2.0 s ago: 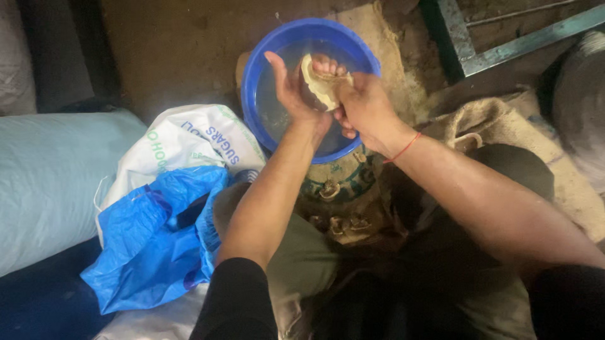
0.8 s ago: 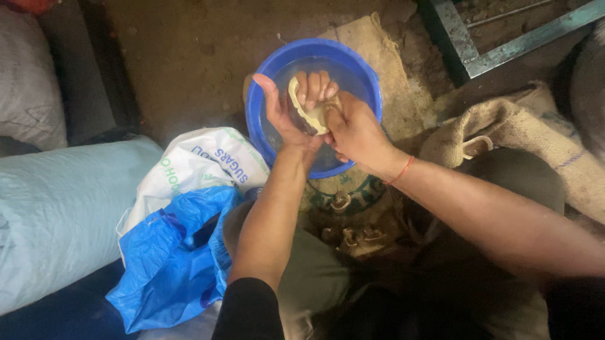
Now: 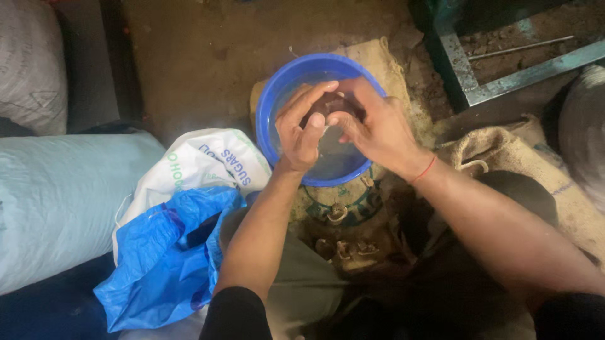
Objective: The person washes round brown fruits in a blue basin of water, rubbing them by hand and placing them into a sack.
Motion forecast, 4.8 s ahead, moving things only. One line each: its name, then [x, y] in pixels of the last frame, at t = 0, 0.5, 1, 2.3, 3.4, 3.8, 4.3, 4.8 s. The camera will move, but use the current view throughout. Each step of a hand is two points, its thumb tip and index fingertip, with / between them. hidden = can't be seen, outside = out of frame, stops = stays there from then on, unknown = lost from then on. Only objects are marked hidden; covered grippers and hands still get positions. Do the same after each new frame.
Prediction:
round brown fruit with cut pale opening: [328, 106] [332, 107] [333, 112] [305, 101] [503, 113] [497, 228] hidden hidden
left hand: [316, 110]/[328, 82] [330, 120]/[333, 84] [324, 123]/[330, 88] [260, 85]/[297, 74] [343, 109]/[337, 96] [309, 150]/[300, 143] [293, 168]/[283, 161] [302, 101]/[302, 102]
right hand: [333, 115]/[338, 89] [338, 112]/[340, 91] [350, 104]/[339, 89] [359, 158]/[356, 162] [553, 121]/[549, 120] [513, 222]/[514, 220] [510, 185]/[514, 196] [499, 138]/[513, 130]

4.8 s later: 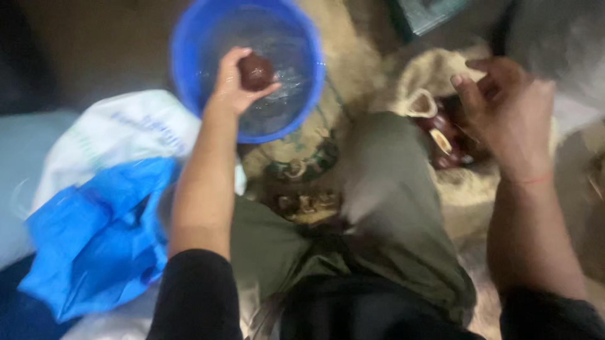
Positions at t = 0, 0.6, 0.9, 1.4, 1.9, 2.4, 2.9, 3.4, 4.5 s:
round brown fruit with cut pale opening: [255, 72] [254, 40] [261, 28] [236, 49] [240, 63] [233, 76] [244, 71] [237, 57] hidden
left hand: [244, 52]/[246, 53] [266, 59]/[244, 23] [253, 52]/[233, 15] [201, 31]/[225, 22] [209, 34]/[242, 37] [197, 59]/[221, 46] [204, 57]/[234, 53] [218, 43]/[222, 31] [251, 93]/[262, 104]
right hand: [452, 78]/[467, 68] [273, 71]/[250, 10] [275, 57]/[256, 6] [253, 82]/[227, 67] [258, 88]/[242, 77] [256, 101]/[244, 77] [251, 103]/[238, 94] [246, 89]/[237, 77] [250, 134]/[256, 127]

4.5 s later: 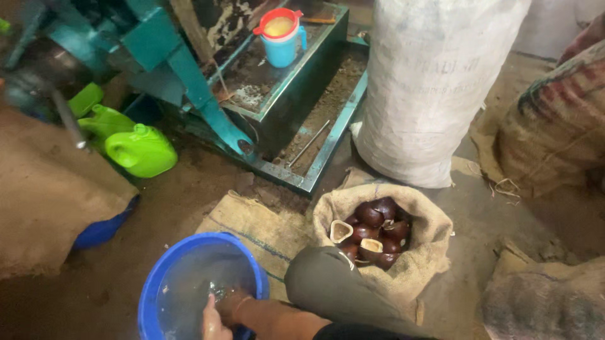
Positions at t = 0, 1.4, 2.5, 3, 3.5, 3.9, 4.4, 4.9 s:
left hand: [208, 291]/[223, 292] [156, 327]/[171, 315] [148, 334]/[161, 321] outside/[131, 334] [146, 310]/[159, 299] [129, 330]/[145, 317] [143, 334]/[165, 315] [147, 335]/[160, 329]
right hand: [219, 330]/[224, 319] [307, 237]/[307, 225] [221, 339]/[211, 339] [239, 317]/[239, 315] [245, 315]/[246, 311] [247, 307]/[247, 304] outside outside/[170, 327]

